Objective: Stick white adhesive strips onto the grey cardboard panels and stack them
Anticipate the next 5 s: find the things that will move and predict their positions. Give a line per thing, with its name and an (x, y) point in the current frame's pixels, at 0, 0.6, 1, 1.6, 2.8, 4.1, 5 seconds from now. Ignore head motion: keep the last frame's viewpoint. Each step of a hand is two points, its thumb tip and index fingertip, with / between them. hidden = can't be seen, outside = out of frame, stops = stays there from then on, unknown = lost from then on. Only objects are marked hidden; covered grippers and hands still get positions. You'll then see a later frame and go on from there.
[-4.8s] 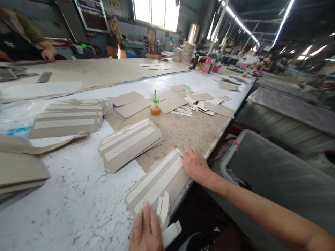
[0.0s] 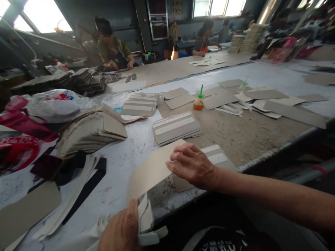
bundle of white adhesive strips: hidden (176, 208) (182, 201) (189, 205) (172, 222) (153, 194) (164, 188)
grey cardboard panel: (156, 169) (198, 166) stops
white adhesive strip: hidden hidden hidden hidden (202, 158) (192, 153) (193, 155)
right hand: (175, 167)/(170, 167) (220, 169)/(211, 167) (206, 181)/(201, 184) (189, 174)/(191, 181) (184, 157)/(184, 161) (171, 162)/(172, 161) (184, 156)/(188, 159)

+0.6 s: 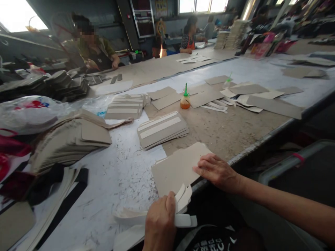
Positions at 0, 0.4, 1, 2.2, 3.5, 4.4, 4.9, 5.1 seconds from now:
bundle of white adhesive strips: (157, 218) (159, 211) (168, 213) (151, 234) (135, 204) (147, 196) (143, 200) (137, 204)
white adhesive strip: hidden hidden hidden (184, 161) (176, 155) stops
left hand: (167, 205)/(171, 194) (173, 203)/(178, 203) (187, 224)/(188, 222) (147, 228)/(155, 205) (155, 186)/(160, 180) (156, 185)/(160, 181) stops
right hand: (201, 170)/(193, 168) (185, 186)/(181, 189) (165, 182)/(169, 189) (166, 162)/(167, 165) (156, 167)/(157, 165) (168, 159)/(172, 161) (169, 158)/(175, 162) (166, 160)/(171, 161)

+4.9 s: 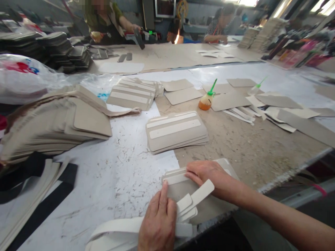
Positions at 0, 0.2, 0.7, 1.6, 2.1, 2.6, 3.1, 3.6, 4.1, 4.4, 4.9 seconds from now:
bundle of white adhesive strips: (149, 229) (140, 233) (141, 228) (145, 224) (145, 223) (144, 225) (144, 223) (145, 221) (143, 220) (142, 220) (146, 218)
white adhesive strip: (196, 174) (195, 173) (195, 171) (201, 148) (196, 172) (197, 170) stops
left hand: (169, 210)/(172, 202) (170, 209)/(172, 203) (172, 208)/(175, 203) (174, 205)/(177, 202) (174, 207)/(177, 200) (174, 209)/(177, 200) (173, 207)/(176, 201) (172, 208)/(176, 202) (172, 206)/(175, 204) (172, 206)/(176, 201) (172, 203)/(175, 203)
right hand: (187, 174)/(193, 179) (184, 175)/(189, 177) (182, 174)/(185, 170) (177, 152)/(185, 151) (182, 176)/(190, 186) (183, 173)/(188, 178) (184, 173)/(188, 178) (184, 174)/(186, 177) (184, 174)/(186, 177) (186, 175)/(190, 175) (186, 175)/(189, 177)

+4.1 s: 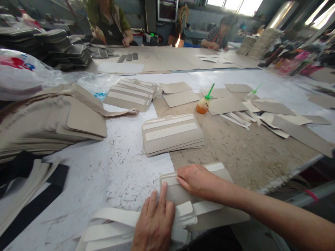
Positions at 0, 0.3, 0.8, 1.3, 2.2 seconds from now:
bundle of white adhesive strips: (133, 226) (133, 227) (137, 224) (139, 223) (143, 219)
right hand: (179, 179)/(181, 181) (180, 179)/(184, 179) (181, 179)/(184, 181) (193, 175)/(196, 176) (194, 178)/(200, 174)

